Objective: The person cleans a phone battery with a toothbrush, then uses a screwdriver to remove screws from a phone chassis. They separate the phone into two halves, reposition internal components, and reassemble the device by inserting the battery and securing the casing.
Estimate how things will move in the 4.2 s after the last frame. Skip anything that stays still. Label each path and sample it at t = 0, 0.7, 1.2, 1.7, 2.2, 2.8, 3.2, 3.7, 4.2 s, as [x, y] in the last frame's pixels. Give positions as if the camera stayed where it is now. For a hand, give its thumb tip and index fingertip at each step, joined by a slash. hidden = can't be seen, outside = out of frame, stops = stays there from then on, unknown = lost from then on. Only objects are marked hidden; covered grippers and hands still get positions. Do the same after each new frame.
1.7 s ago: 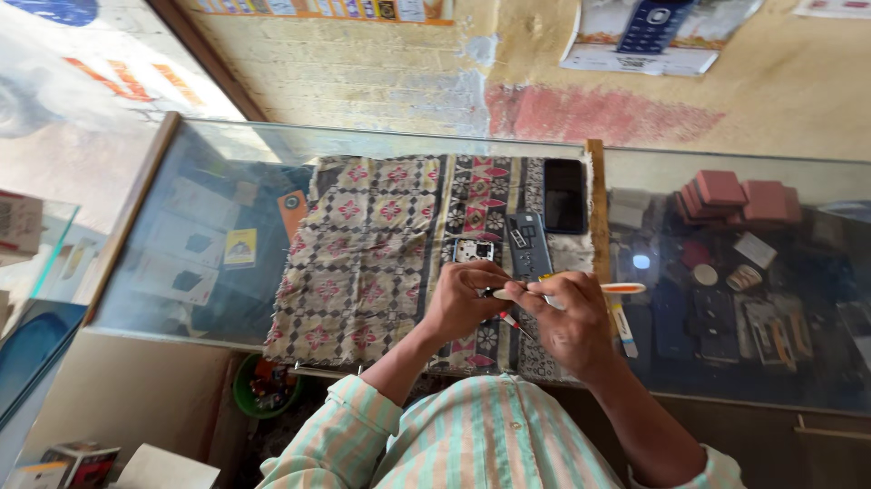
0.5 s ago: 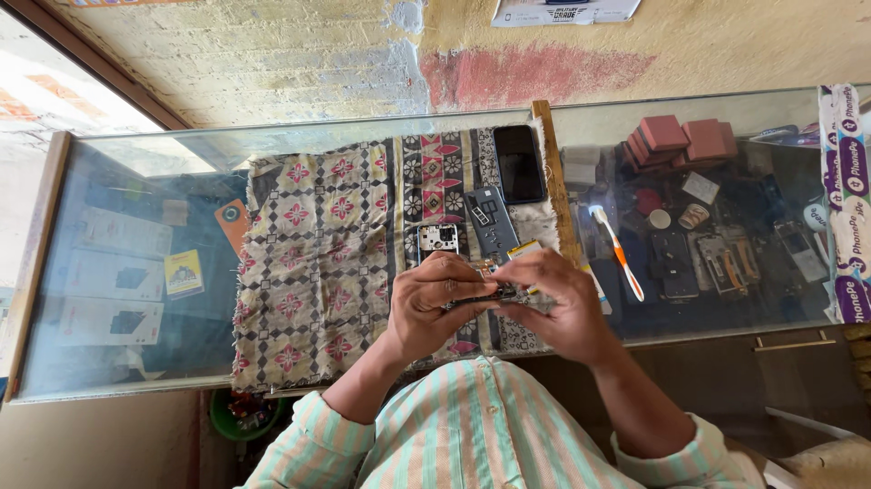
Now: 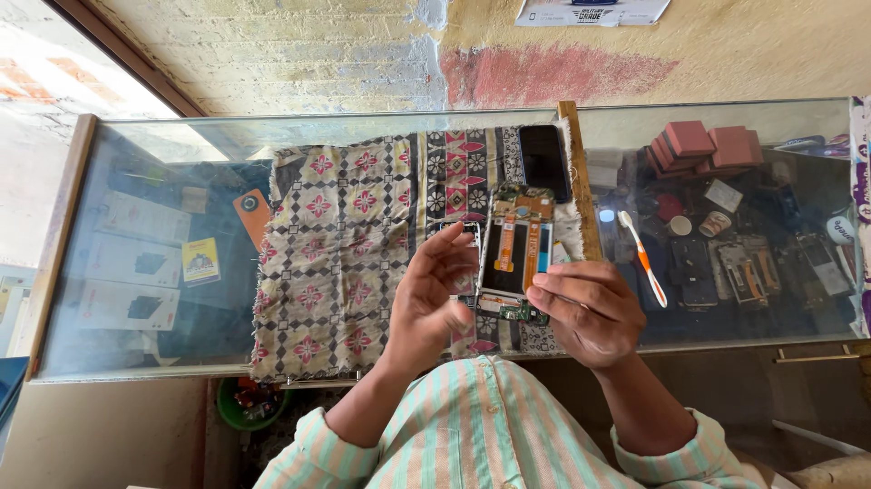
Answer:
orange and white toothbrush: [644, 258] [644, 258] [644, 258] [644, 258] [655, 257] [524, 295] [543, 272] [552, 239] [564, 234]
open phone chassis with circuit board and orange ribbons: [517, 251] [498, 224] [495, 226] [489, 229] [463, 240] [453, 230] [457, 236] [489, 254] [490, 263]
left hand: [477, 311]/[459, 225] [504, 289]/[492, 232] [498, 292]/[485, 232] [490, 283]/[488, 242] [480, 267]/[467, 234] [475, 261]/[455, 225] [476, 264]/[458, 228] [499, 294]/[478, 229] [492, 306]/[480, 233]
right hand: [526, 292]/[535, 292] [532, 286]/[523, 264] [526, 288]/[523, 276] [532, 279]/[522, 262] [653, 258]/[678, 242] [553, 310]/[531, 286] [569, 288]/[556, 266] [576, 249]/[561, 225] [586, 241]/[576, 225]

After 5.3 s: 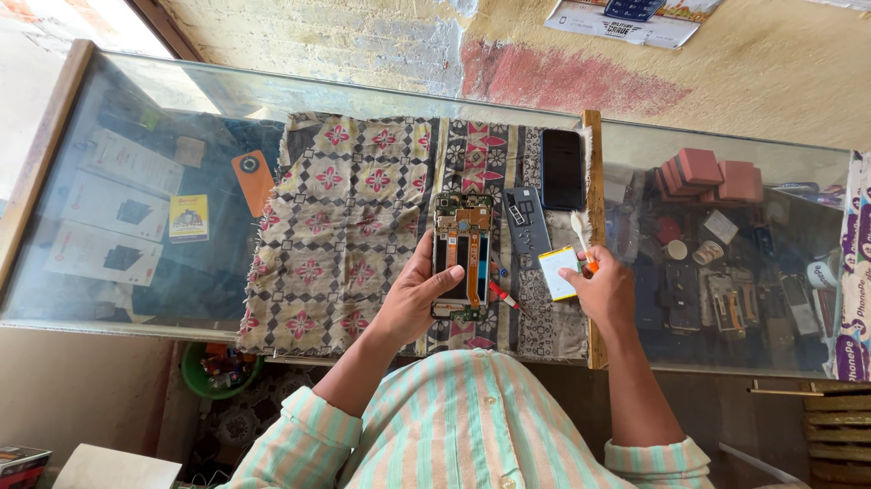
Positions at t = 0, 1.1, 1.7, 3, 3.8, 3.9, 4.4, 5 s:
orange and white toothbrush: [589, 259] [509, 287] [509, 288] [530, 257] [523, 270] [519, 268] [514, 276] [514, 276]
open phone chassis with circuit board and orange ribbons: [463, 255] [444, 270] [447, 272] [473, 294] [423, 266] [420, 265] [423, 272] [421, 277]
left hand: [459, 265]/[460, 223] [460, 253]/[459, 241] [457, 251]/[457, 241] [467, 268]/[471, 231] [416, 239]/[418, 243] [413, 237]/[409, 232] [411, 246]/[398, 245] [400, 241]/[396, 239]
right hand: [557, 269]/[579, 256] [509, 291]/[501, 259] [505, 294]/[494, 263] [502, 261]/[514, 268] [503, 252]/[512, 247] [499, 248]/[509, 241] [603, 270]/[596, 262] [790, 336]/[773, 344]

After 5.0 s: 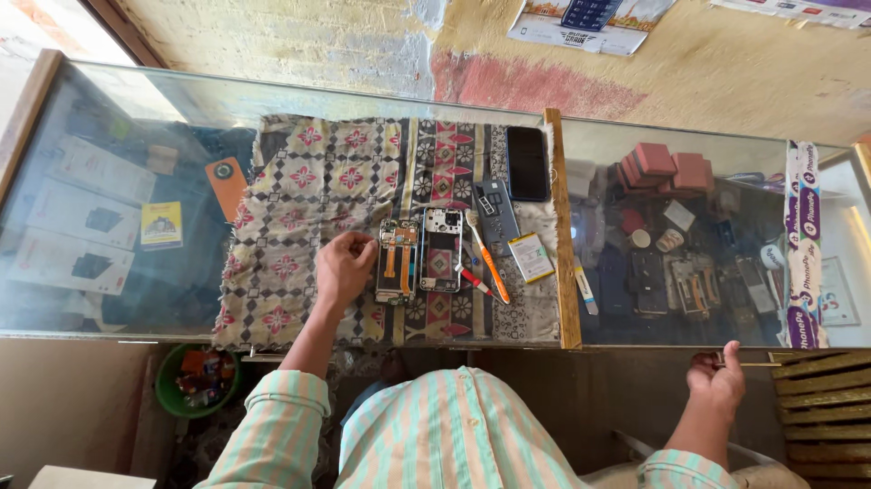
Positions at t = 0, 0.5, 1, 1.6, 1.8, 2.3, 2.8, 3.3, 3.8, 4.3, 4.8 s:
spare grey and black phone frame: [691, 285] [691, 285] [691, 285] [691, 285] [693, 288] [691, 293] [691, 288] [707, 296] [666, 330] [669, 373] [454, 245]
cabinet door with metal handle: [667, 387] [691, 390] [711, 402] stops
left hand: [375, 237]/[372, 235] [373, 237]/[369, 234] [368, 233]/[368, 232] [360, 230]/[358, 228] [358, 229]/[358, 228] [355, 224]/[354, 220] [353, 225]/[353, 223] [351, 226]/[352, 225] [355, 227]/[355, 226] [361, 229]/[365, 226] [423, 238]/[464, 232]
right hand: [754, 311]/[739, 321] [756, 312]/[740, 316] [709, 360]/[706, 367] [670, 290]/[689, 279] [666, 284]/[686, 274] [679, 290]/[692, 282] [680, 297]/[698, 277] [697, 291]/[745, 275] [649, 324]/[648, 307] [687, 377]/[693, 378] [470, 244]/[461, 233]

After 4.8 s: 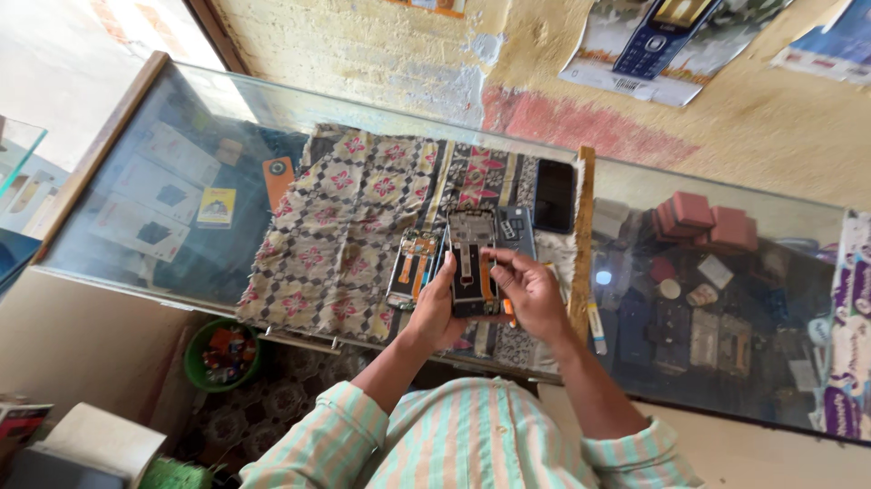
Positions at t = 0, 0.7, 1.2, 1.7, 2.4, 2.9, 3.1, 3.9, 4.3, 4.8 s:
spare grey and black phone frame: [474, 262] [467, 255] [463, 248] [460, 246] [467, 247] [476, 252] [474, 252] [464, 247] stops
orange flex ribbon cable: [486, 276] [477, 272] [474, 274] [492, 278] [506, 281] [513, 273] [502, 272] [508, 269] [504, 269] [487, 280]
left hand: [448, 254]/[488, 256] [440, 245]/[479, 253] [436, 239]/[477, 244] [431, 235]/[471, 238] [436, 245]/[484, 242] [451, 261]/[493, 259] [448, 257]/[492, 257] [442, 250]/[487, 251] [442, 251]/[486, 256] [478, 302]/[485, 255]
right hand: [492, 268]/[485, 256] [477, 265]/[482, 257] [483, 267]/[485, 264] [487, 279]/[490, 274] [492, 308]/[495, 290] [490, 308]/[488, 295] [492, 306]/[491, 296] [487, 305]/[487, 288] [486, 307]/[489, 292] [490, 307]/[494, 294]

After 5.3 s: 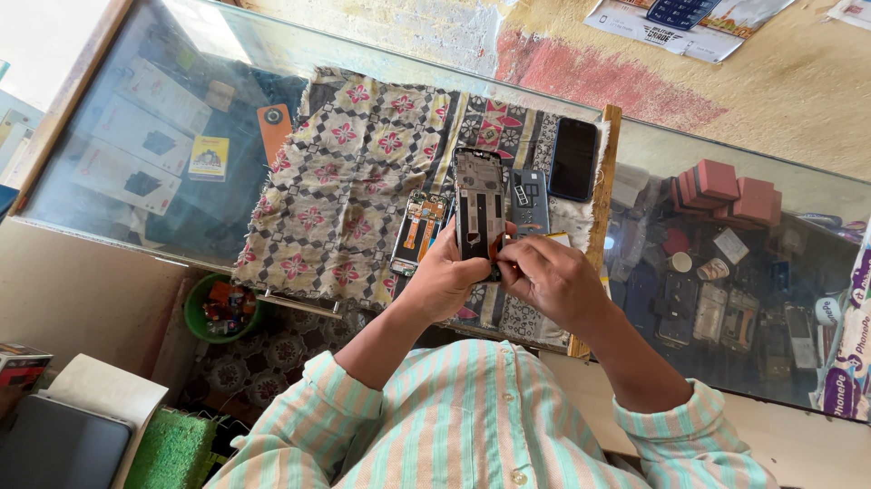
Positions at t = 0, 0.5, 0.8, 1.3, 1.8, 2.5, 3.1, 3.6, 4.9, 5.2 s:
spare grey and black phone frame: [479, 215] [483, 217] [490, 230] [482, 225] [357, 225] [360, 213] [610, 342] [704, 352] [733, 319] [733, 319]
orange flex ribbon cable: [499, 244] [500, 249] [508, 239] [502, 229] [477, 234] hidden hidden hidden hidden hidden
left hand: [488, 269]/[504, 223] [489, 275]/[508, 238] [494, 282]/[508, 245] [482, 249]/[506, 229] [377, 251]/[377, 217] [362, 222]/[382, 209] [518, 267]/[533, 246] [505, 273]/[519, 262] [368, 272]/[347, 275] [407, 262]/[406, 257]
right hand: [501, 266]/[508, 257] [501, 268]/[511, 262] [510, 264]/[514, 256] [532, 230]/[534, 220] [493, 210]/[496, 212] [498, 244]/[491, 240] [634, 353]/[617, 337] [711, 352]/[709, 337] [739, 345]/[841, 382] [491, 269]/[497, 245]

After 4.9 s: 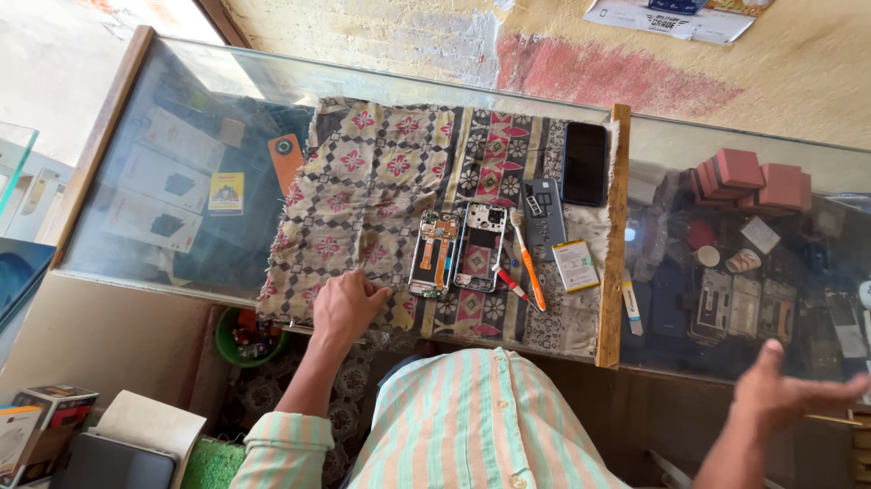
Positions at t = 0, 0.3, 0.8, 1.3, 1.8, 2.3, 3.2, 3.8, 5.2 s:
orange flex ribbon cable: hidden hidden [464, 261] [470, 257] [474, 255] [470, 260] [468, 240] [463, 238] [457, 251]
left hand: [387, 292]/[367, 296] [425, 281]/[423, 276] [448, 274]/[445, 274] [451, 289]/[450, 279] [447, 302]/[440, 298] [461, 262]/[466, 264] [442, 245]/[437, 248] [428, 264]/[416, 246] [426, 246]/[416, 251]
right hand: [779, 338]/outside [510, 282]/[514, 256] [485, 249]/[483, 250] [500, 234]/[494, 222] [488, 230]/[490, 223] [483, 233]/[503, 215] [477, 215]/[475, 216] [442, 233]/[448, 230] [446, 254]/[453, 249]

